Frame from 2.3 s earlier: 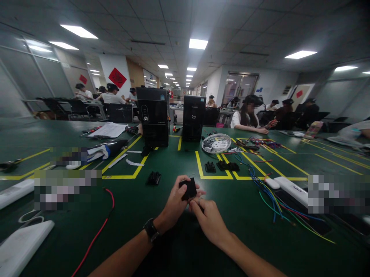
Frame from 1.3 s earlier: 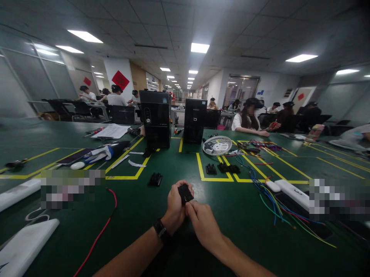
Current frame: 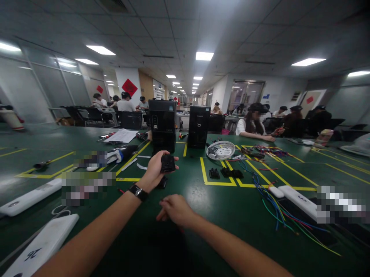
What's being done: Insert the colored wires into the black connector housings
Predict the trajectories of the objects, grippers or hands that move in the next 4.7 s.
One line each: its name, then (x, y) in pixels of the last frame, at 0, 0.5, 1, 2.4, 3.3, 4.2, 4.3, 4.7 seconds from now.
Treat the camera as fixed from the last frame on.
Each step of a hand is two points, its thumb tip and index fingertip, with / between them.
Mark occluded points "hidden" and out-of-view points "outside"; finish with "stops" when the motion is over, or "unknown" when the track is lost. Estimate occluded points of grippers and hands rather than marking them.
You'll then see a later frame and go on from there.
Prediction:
black connector housing: (168, 163) (177, 182) (172, 185) stops
black connector housing: (162, 183) (162, 183) (174, 175) (157, 181) stops
black connector housing: (214, 174) (214, 174) (214, 174) (188, 193) (193, 196) stops
short red wire: (161, 208) (120, 228) stops
yellow-green wire: (275, 217) (275, 217) hidden (231, 218) (198, 205) (199, 206) (199, 206) (197, 208)
left hand: (166, 153)/(169, 154) (185, 170)/(183, 178) (178, 172)/(176, 176) (191, 202)/(190, 188) (193, 201)/(195, 185) (199, 202)/(195, 185) (199, 202)/(195, 184) (194, 193)/(193, 181)
right hand: (161, 204)/(157, 214) (222, 207)/(217, 205) (268, 209)/(270, 211) (235, 216)/(229, 216) (199, 206)/(200, 218) (197, 207)/(199, 219) (197, 206)/(198, 218) (196, 206)/(199, 222)

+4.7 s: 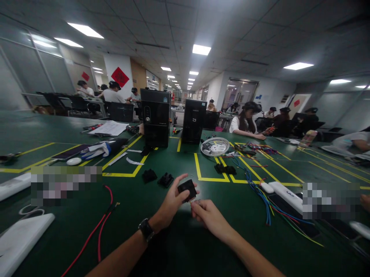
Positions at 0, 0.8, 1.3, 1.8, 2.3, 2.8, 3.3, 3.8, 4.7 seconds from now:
black connector housing: (187, 190) (183, 194) (180, 194) (182, 194) stops
yellow-green wire: (191, 204) (186, 205) (184, 206) (183, 208) (185, 207) (184, 208) (187, 207) (184, 210) (183, 209)
left hand: (189, 189)/(188, 176) (178, 181)/(178, 180) stops
right hand: (191, 202)/(193, 217) (185, 206)/(186, 222) (188, 206)/(188, 221) (185, 209)/(186, 225) (189, 208)/(190, 225) (185, 211)/(187, 228) (189, 207)/(189, 224) (185, 210)/(185, 226) (185, 211)/(187, 227)

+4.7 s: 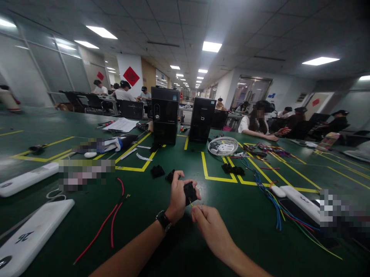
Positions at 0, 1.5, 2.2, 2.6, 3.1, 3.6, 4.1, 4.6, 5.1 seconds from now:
black connector housing: (170, 176) (170, 176) (170, 176) (163, 171) stops
black connector housing: (190, 193) (185, 179) (181, 177) (170, 172) (174, 171) (177, 170) stops
black connector housing: (228, 168) (228, 168) (228, 168) (228, 168) (228, 168) (224, 170) (211, 194) (197, 185) (191, 180)
yellow-green wire: (191, 205) (156, 201) (136, 207) stops
thick blue wire: (276, 203) (276, 203) (276, 203) (276, 203) (275, 203) (275, 204) (283, 204) (229, 192) (202, 187)
left hand: (187, 180)/(184, 178) (192, 162)/(191, 169) (163, 170)/(166, 165) (151, 173)/(161, 163) (210, 173)/(211, 163) (227, 176)/(226, 168) (221, 204)/(209, 188) (196, 177)/(197, 175) (187, 173)/(190, 171)
right hand: (192, 207)/(193, 223) (160, 214)/(153, 212) (179, 184)/(181, 171) (173, 174)/(171, 170) (264, 190)/(263, 190) (271, 191)/(269, 192) (271, 174)/(269, 175) (217, 170)/(213, 177) (204, 190)/(201, 198)

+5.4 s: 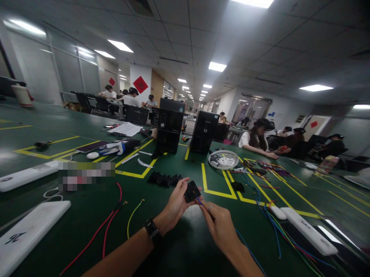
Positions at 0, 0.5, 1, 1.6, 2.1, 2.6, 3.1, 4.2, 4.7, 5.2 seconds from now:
black connector housing: (192, 192) (192, 191) (192, 189) (186, 198) (185, 201) (185, 198) stops
thick blue wire: (238, 234) (236, 231) (238, 231) (234, 240) (229, 237) (229, 235) (227, 237) (228, 236) (226, 239) (229, 240)
left hand: (187, 183)/(190, 180) (190, 184)/(192, 181) (196, 192)/(194, 179) (183, 182)/(189, 184) (185, 187)/(186, 183) (183, 188)/(181, 182) (182, 190)/(179, 183) (184, 187)/(181, 182) stops
right hand: (202, 209)/(195, 208) (201, 210)/(193, 207) (200, 209)/(196, 217) (193, 211)/(188, 221) (190, 214)/(186, 222) (189, 213)/(185, 219) (190, 213)/(186, 224) (188, 215)/(184, 224) (186, 214)/(181, 222) (189, 212)/(185, 221)

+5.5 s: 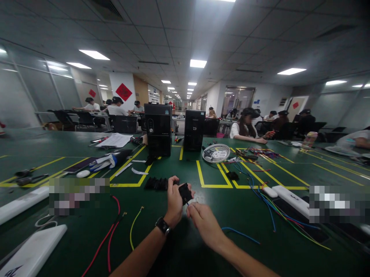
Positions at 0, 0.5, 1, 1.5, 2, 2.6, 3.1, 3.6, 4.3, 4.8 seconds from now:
thick blue wire: (225, 229) (221, 231) (224, 231) (222, 230) (221, 232) (224, 234) (226, 237) (219, 240) (221, 240) (199, 202)
left hand: (182, 184)/(179, 181) (183, 186)/(180, 180) (182, 184)/(179, 180) (182, 185)/(179, 181) (182, 186)/(179, 185) (179, 184)/(176, 180) (179, 182)/(175, 179) (180, 184)/(176, 181) (177, 182)/(173, 178) (185, 183)/(187, 189)
right hand: (189, 205)/(188, 218) (186, 207)/(185, 221) (188, 206)/(187, 220) (187, 206)/(188, 219) (186, 208)/(187, 221) (188, 205)/(188, 220) (189, 204)/(189, 218) (183, 211)/(182, 226) (186, 208)/(185, 222) (200, 200)/(205, 215)

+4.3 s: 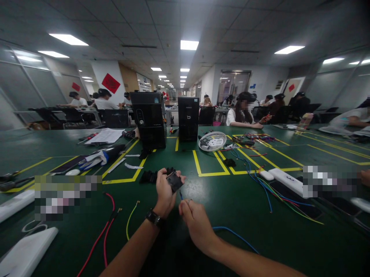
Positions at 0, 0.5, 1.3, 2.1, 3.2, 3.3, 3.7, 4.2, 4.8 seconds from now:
black connector housing: (174, 182) (183, 190) (186, 174) stops
black connector housing: (230, 162) (230, 162) (230, 162) (230, 162) (229, 165) (228, 170) (189, 180) (177, 185) (177, 186)
thick blue wire: (219, 228) (196, 192) (207, 219) (150, 223) (134, 212) stops
thin blue wire: (266, 192) (266, 192) (266, 192) (266, 192) (270, 196) (273, 197) (218, 164) (210, 197) (209, 197)
left hand: (172, 174)/(168, 170) (181, 174)/(183, 180) (190, 172)/(190, 170) (175, 151)/(180, 144) (228, 171)/(227, 162) (227, 174)/(225, 164) (186, 177)/(187, 166) (175, 183)/(179, 170) (182, 195)/(179, 176)
right hand: (183, 199)/(182, 213) (196, 190)/(202, 204) (200, 184)/(206, 196) (132, 185)/(125, 191) (247, 164)/(246, 164) (249, 156)/(247, 155) (214, 165)/(210, 170) (184, 189)/(188, 202) (184, 194)/(188, 207)

